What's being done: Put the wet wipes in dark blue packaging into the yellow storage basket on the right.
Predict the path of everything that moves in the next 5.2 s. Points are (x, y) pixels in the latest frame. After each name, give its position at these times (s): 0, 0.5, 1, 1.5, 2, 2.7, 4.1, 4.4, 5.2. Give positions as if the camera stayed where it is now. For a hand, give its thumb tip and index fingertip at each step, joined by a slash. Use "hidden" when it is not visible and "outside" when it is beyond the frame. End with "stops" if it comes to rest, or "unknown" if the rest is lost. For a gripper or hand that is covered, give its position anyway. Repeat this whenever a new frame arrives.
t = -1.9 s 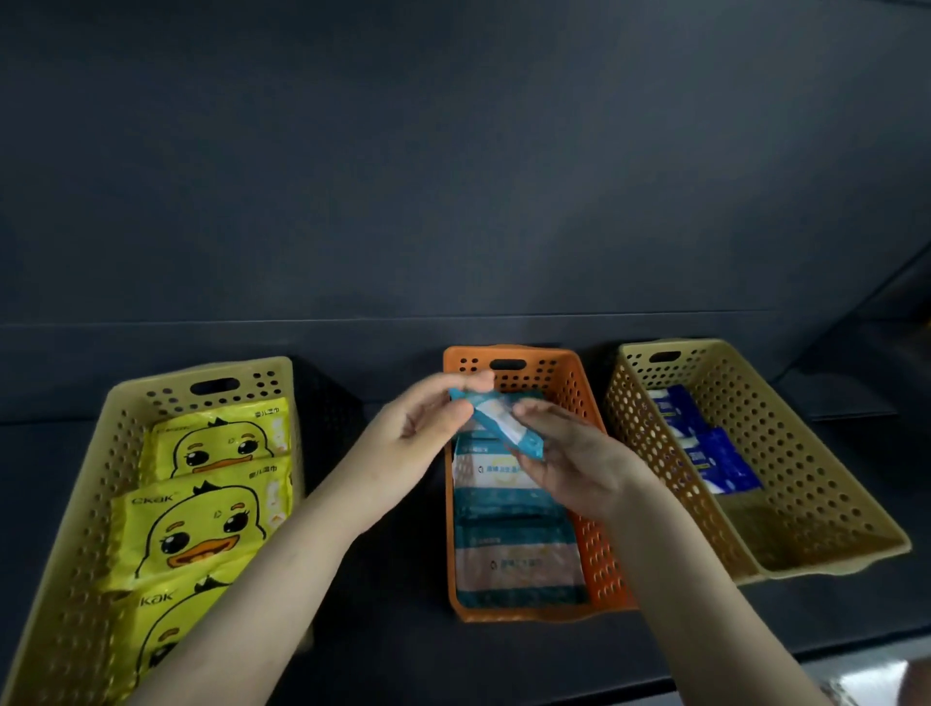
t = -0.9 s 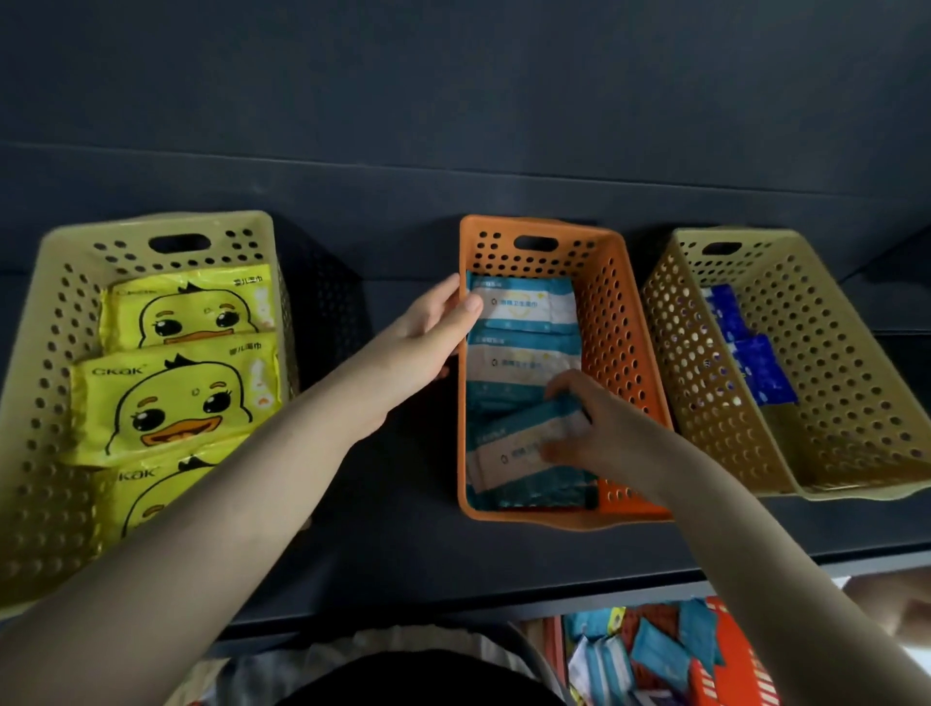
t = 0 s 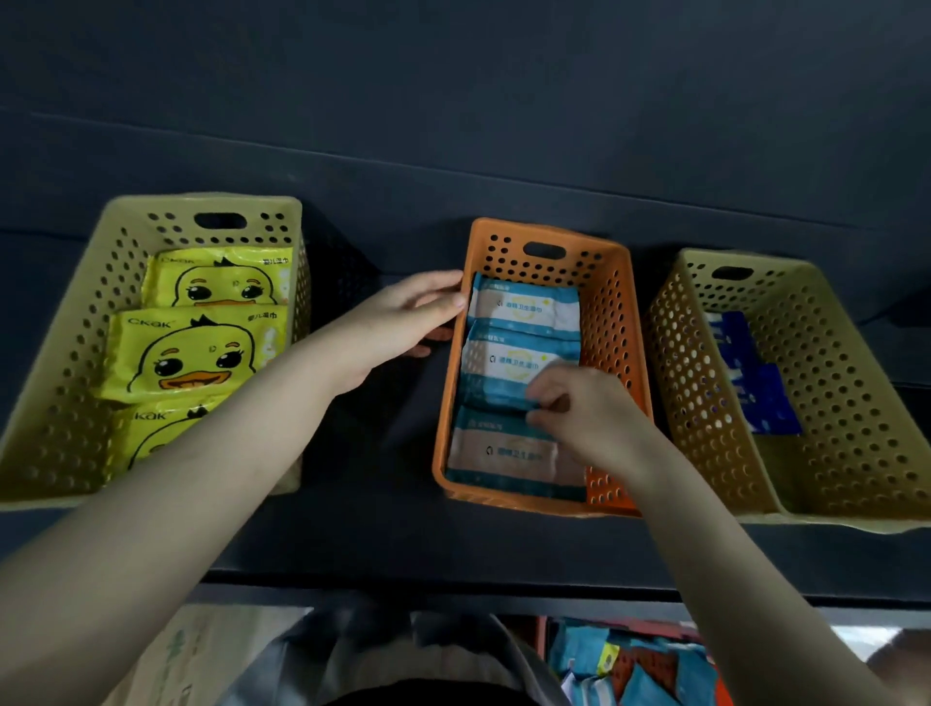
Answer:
teal and white wet wipes pack: (647, 690) (647, 690) (647, 690) (647, 690) (647, 690) (649, 703) outside outside (592, 327)
teal and white wet wipes pack: hidden hidden hidden outside outside outside outside outside (411, 345)
left hand: (463, 294)/(469, 276) (259, 573)/(282, 554) outside outside outside (619, 694)/(611, 697) outside outside/(288, 664) (387, 314)/(384, 298)
right hand: (529, 413)/(521, 392) (469, 569)/(481, 528) outside outside outside (654, 705)/(666, 681) outside outside (581, 363)/(604, 296)

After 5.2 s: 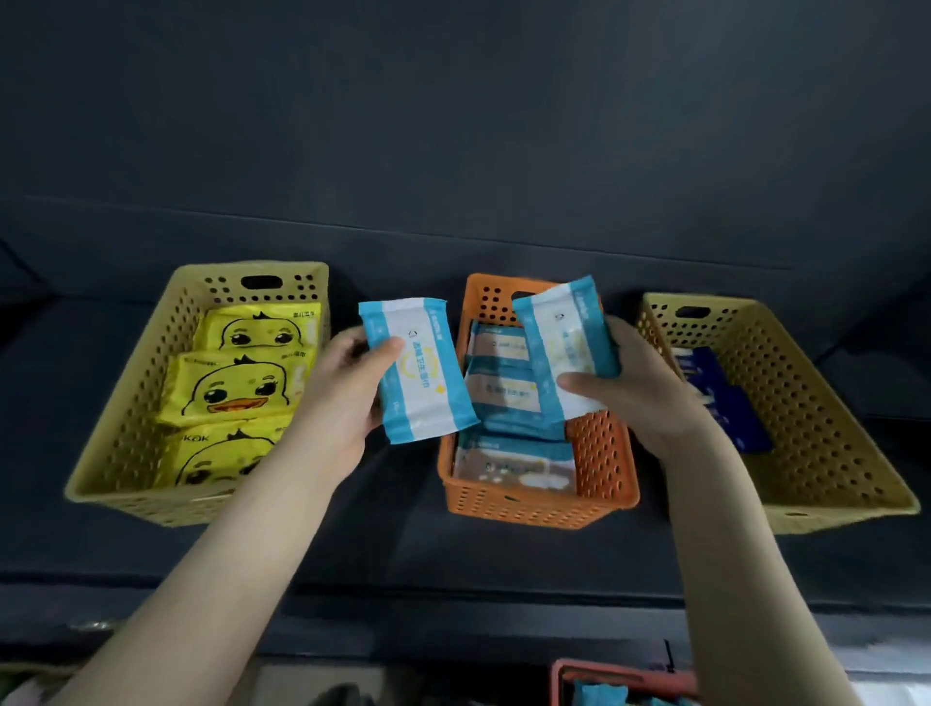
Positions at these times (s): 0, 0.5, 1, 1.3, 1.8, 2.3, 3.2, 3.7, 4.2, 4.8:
teal and white wet wipes pack: (567, 349) (520, 325) (513, 329) (509, 336) stops
teal and white wet wipes pack: (417, 368) (411, 332) (422, 344) (426, 347) (440, 331) (541, 405) (510, 398) stops
left hand: (398, 340)/(395, 329) (392, 307)/(393, 306) (394, 303)/(405, 314) (398, 306)/(408, 314) (412, 299)/(414, 298) (446, 327)/(444, 317) (454, 357)/(461, 338) (394, 510)/(416, 488) outside outside
right hand: (559, 377)/(574, 323) (524, 333)/(529, 294) (526, 332)/(528, 294) (523, 338)/(521, 300) (508, 302)/(505, 308) (551, 388)/(544, 379) (530, 403)/(523, 384) (591, 514)/(586, 472) outside outside

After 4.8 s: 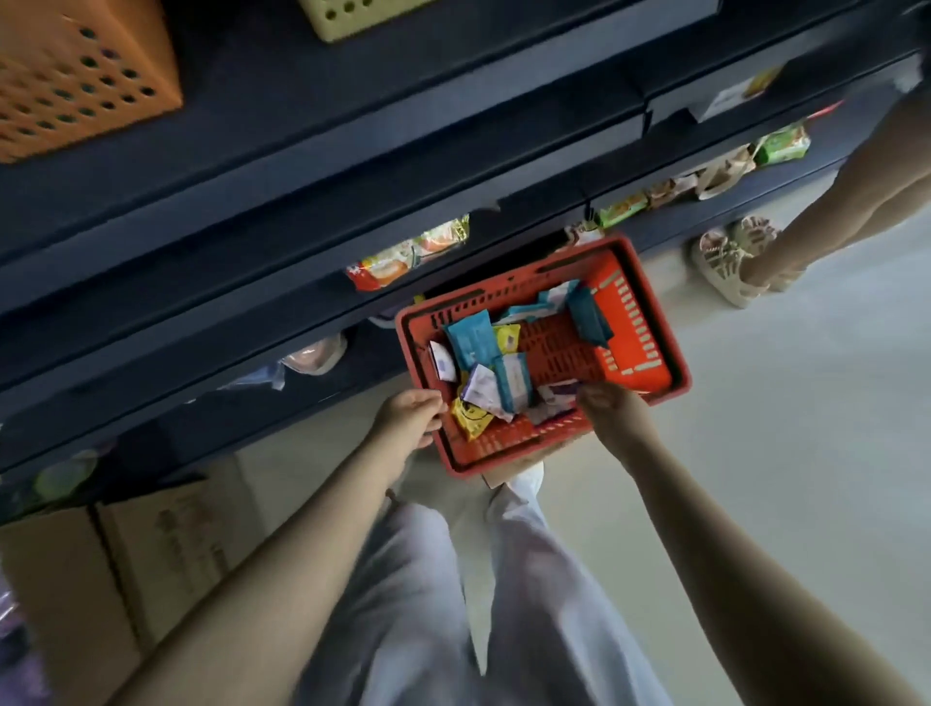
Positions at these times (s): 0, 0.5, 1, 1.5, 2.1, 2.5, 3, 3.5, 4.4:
teal and white wet wipes pack: (514, 381) (514, 381) (507, 381) (501, 394) (586, 341) (594, 313) outside hidden outside
teal and white wet wipes pack: (473, 341) (473, 341) (473, 335) (472, 337) (484, 323) (402, 352) outside outside outside
left hand: (437, 399)/(444, 395) (481, 339)/(470, 344) (473, 337)/(456, 341) (468, 339)/(461, 342) (475, 323)/(479, 317) (346, 324)/(381, 309) unknown
right hand: (580, 399)/(573, 400) (524, 365)/(532, 363) (510, 371)/(521, 367) (506, 386)/(511, 382) (601, 331)/(594, 329) (596, 287)/(584, 286) outside unknown

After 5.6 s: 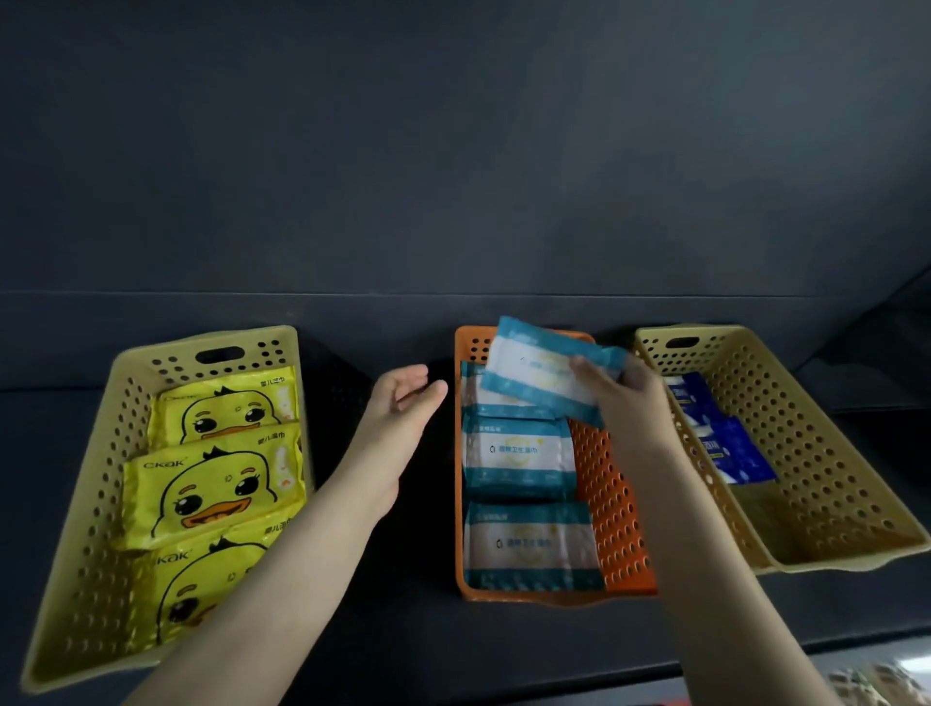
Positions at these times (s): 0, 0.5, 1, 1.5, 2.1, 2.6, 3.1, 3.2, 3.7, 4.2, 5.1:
teal and white wet wipes pack: (550, 371) (511, 386) (503, 388) (509, 394) (514, 401) stops
left hand: (442, 383)/(433, 368) (448, 391)/(460, 385) (449, 387)/(461, 386) (424, 400)/(434, 385) outside outside outside outside outside outside outside
right hand: (577, 360)/(577, 360) (531, 363)/(542, 355) (518, 389)/(529, 368) (528, 387)/(538, 360) outside outside outside outside outside outside outside

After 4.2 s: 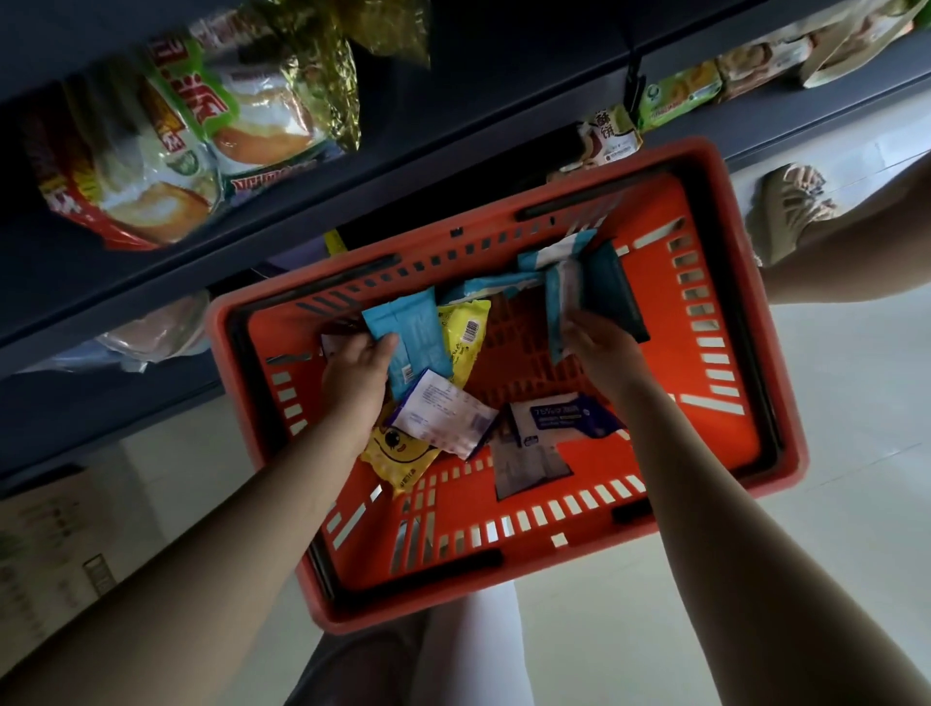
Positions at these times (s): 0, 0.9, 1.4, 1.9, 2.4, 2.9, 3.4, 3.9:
teal and white wet wipes pack: (564, 306) (523, 341) (516, 345) (741, 537) hidden hidden hidden hidden
teal and white wet wipes pack: (409, 339) (403, 353) (390, 355) hidden hidden hidden hidden hidden
left hand: (395, 333)/(396, 343) (394, 344)/(394, 345) (377, 356)/(378, 352) unknown
right hand: (567, 321)/(564, 310) (530, 339)/(557, 326) (523, 340)/(545, 334) (815, 502)/(846, 488) unknown

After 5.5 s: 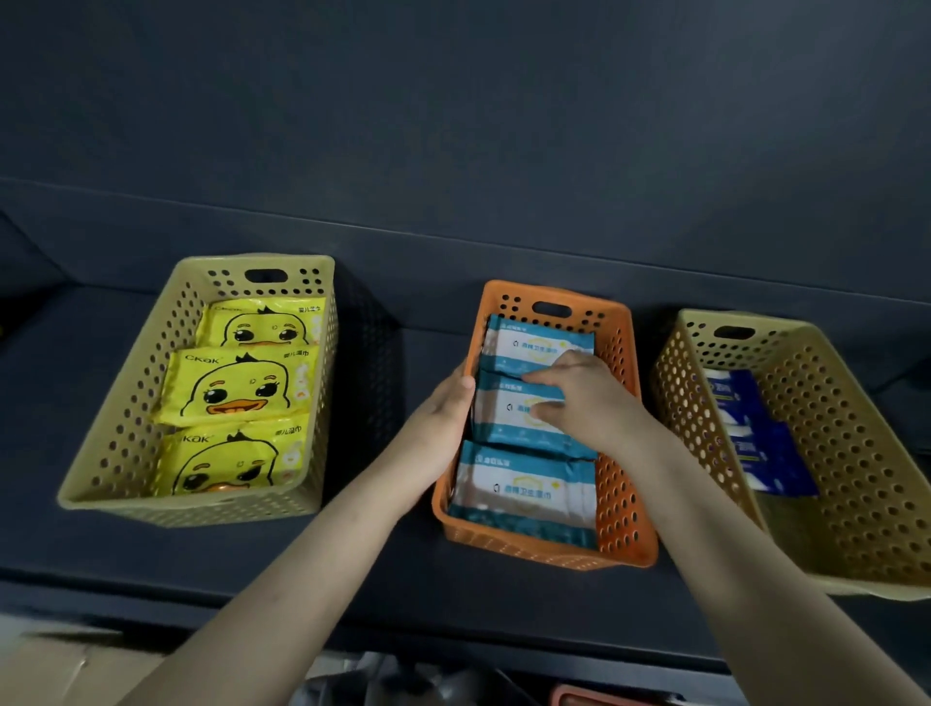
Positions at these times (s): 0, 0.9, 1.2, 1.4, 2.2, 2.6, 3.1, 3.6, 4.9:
left hand: (477, 367)/(484, 364) outside outside outside outside outside outside outside outside
right hand: (530, 400)/(523, 366) outside outside outside outside outside outside outside outside

